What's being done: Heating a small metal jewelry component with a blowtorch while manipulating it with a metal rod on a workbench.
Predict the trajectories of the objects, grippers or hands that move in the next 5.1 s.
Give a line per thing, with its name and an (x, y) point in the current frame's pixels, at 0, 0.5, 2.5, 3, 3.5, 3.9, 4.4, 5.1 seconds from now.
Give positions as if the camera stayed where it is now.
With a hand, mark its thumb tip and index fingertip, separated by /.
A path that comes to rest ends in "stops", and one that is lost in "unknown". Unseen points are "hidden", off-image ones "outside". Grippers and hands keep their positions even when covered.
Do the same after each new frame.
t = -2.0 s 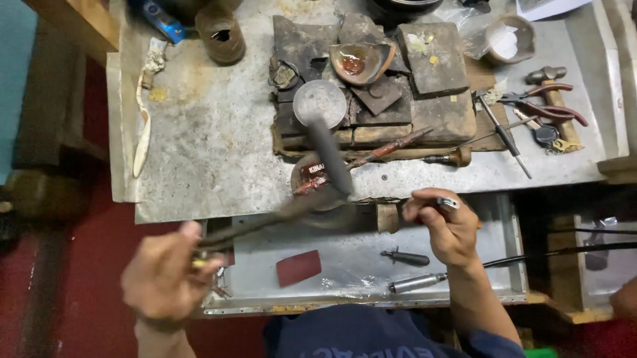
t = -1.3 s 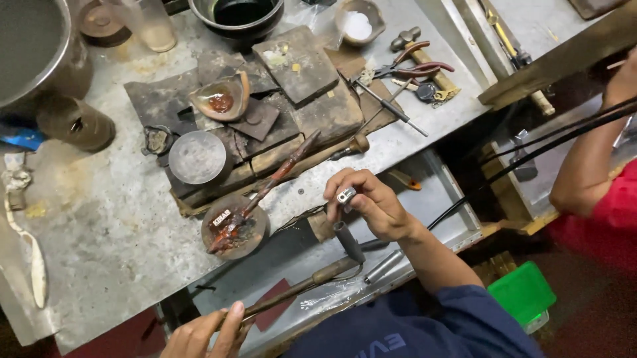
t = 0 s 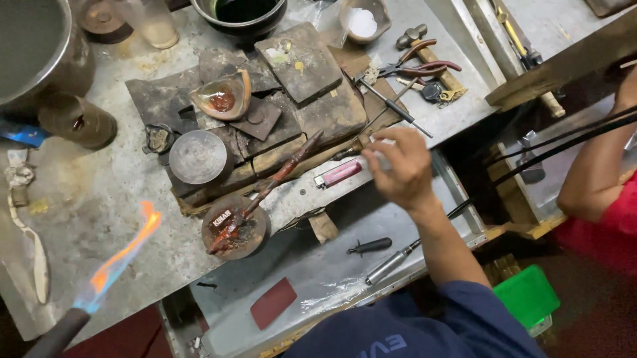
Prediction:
gas blowtorch: (233, 309) (136, 339) hidden hidden (174, 343) (205, 321) (200, 315) (208, 312)
metal rod with small hammer head: (395, 108) (395, 108) (484, 163) (437, 192) (428, 225) (423, 230) (417, 236) (408, 237)
right hand: (363, 150)/(369, 149) (352, 137)/(344, 127) (457, 161)/(441, 161) (420, 193)/(397, 189) (406, 214)/(392, 202) (424, 223)/(398, 195) (411, 230)/(387, 205) (407, 232)/(377, 207)

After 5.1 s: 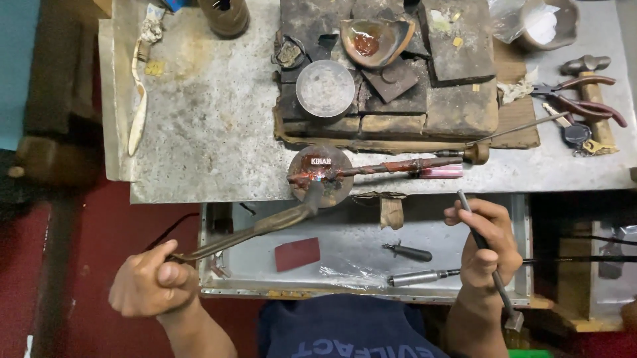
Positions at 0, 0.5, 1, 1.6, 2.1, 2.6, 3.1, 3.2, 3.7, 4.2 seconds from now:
gas blowtorch: (257, 229) (256, 228) (252, 224) (258, 234) (255, 234) (267, 236) (274, 229) (266, 230) (228, 240) (229, 232)
metal rod with small hammer head: (489, 259) (494, 271) (501, 280) (485, 269) (444, 214) (436, 217) (437, 196) (423, 190) (495, 208) (423, 226)
left hand: (157, 269)/(168, 243) (161, 269)/(170, 243) (155, 269)/(164, 244) (161, 275)/(170, 248) (159, 270)/(177, 241) (171, 271)/(181, 245) (183, 264)/(190, 236) (171, 267)/(182, 240) (129, 287)/(149, 258) (133, 273)/(153, 249)
right hand: (489, 253)/(461, 214) (492, 255)/(449, 255) (472, 244)/(456, 264) (455, 234)/(452, 257) (435, 219)/(430, 208) (424, 224)/(431, 209) (436, 203)/(441, 186) (429, 196)/(428, 178) (460, 204)/(455, 174) (402, 220)/(399, 204)

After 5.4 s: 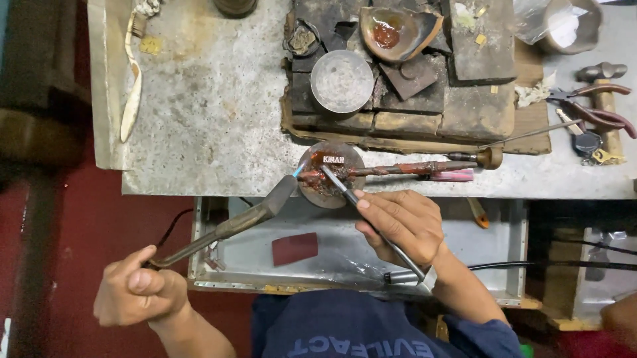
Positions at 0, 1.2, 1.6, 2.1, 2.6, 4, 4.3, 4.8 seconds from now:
gas blowtorch: (224, 230) (224, 252) (215, 256) (265, 238) (268, 234) (225, 239) (226, 241) (224, 245)
metal rod with small hammer head: (376, 225) (405, 212) (407, 208) (452, 216) (472, 232) (374, 226) (384, 227) (394, 219)
left hand: (128, 279)/(147, 252) (131, 284)/(155, 252) (119, 294)/(146, 261) (161, 277)/(173, 246) (169, 274)/(177, 244) (128, 286)/(148, 256) (132, 286)/(150, 256) (132, 291)/(149, 259)
right hand: (358, 223)/(359, 202) (394, 211)/(390, 195) (393, 207)/(391, 189) (454, 216)/(450, 199) (475, 231)/(471, 215) (358, 223)/(361, 210) (369, 223)/(371, 210) (383, 217)/(382, 203)

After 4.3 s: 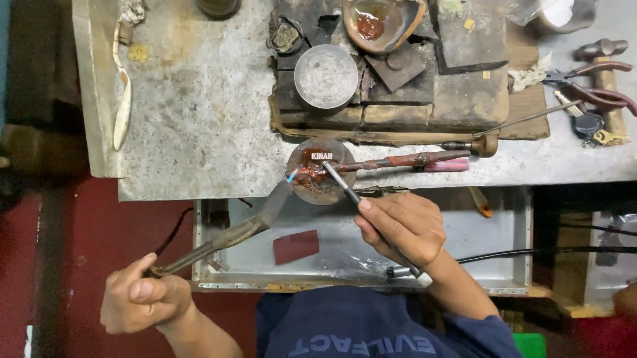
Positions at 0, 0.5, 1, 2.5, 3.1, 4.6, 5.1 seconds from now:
gas blowtorch: (221, 242) (219, 245) (219, 246) (199, 230) (148, 240) (164, 240) (150, 246)
metal rod with small hammer head: (373, 221) (385, 212) (388, 201) (454, 230) (381, 229) (379, 205) (369, 195)
left hand: (127, 289)/(147, 259) (127, 294)/(145, 262) (124, 298)/(143, 264) (108, 288)/(127, 258) (60, 308)/(99, 268) (78, 320)/(109, 283) unknown
right hand: (359, 217)/(360, 204) (374, 211)/(373, 197) (384, 197)/(379, 183) (439, 225)/(449, 212) (359, 219)/(367, 208) (363, 200)/(363, 184) (363, 191)/(356, 177)

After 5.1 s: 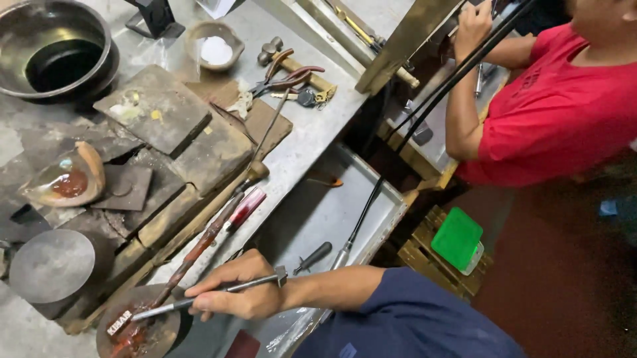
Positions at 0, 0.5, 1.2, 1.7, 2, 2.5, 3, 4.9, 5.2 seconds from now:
metal rod with small hammer head: (209, 295) (213, 328) (204, 335) (208, 330) (217, 315) (221, 310) (218, 317) hidden (294, 311)
right hand: (197, 302)/(187, 294) (197, 338)/(189, 328) (193, 340)/(177, 334) (197, 333)/(187, 320) (205, 320)/(200, 304) stops

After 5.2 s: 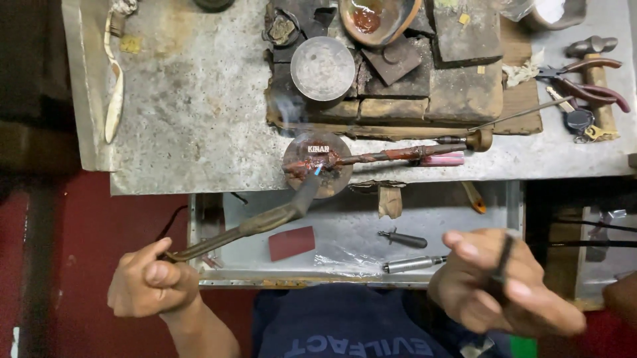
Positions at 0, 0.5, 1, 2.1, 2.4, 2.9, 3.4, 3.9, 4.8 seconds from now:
gas blowtorch: (247, 228) (205, 235) (209, 234) (200, 240) (205, 241) (255, 227) (233, 225) (214, 234) (204, 240)
metal rod with small hammer head: (498, 278) (357, 225) (359, 219) (378, 211) (376, 212) (423, 219) (375, 225) (357, 220) (384, 210)
left hand: (144, 270)/(162, 244) (109, 290)/(135, 260) (117, 286)/(140, 257) (101, 298)/(128, 267) (102, 303)/(128, 269) (151, 271)/(168, 244) (129, 277)/(152, 248) (121, 284)/(144, 257) (109, 293)/(133, 265)
right hand: (496, 312)/(525, 293) (333, 208)/(342, 201) (339, 202)/(346, 197) (354, 202)/(363, 193) (353, 205)/(362, 196) (418, 210)/(418, 197) (358, 211)/(367, 207) (338, 201)/(348, 199) (371, 195)/(375, 198)

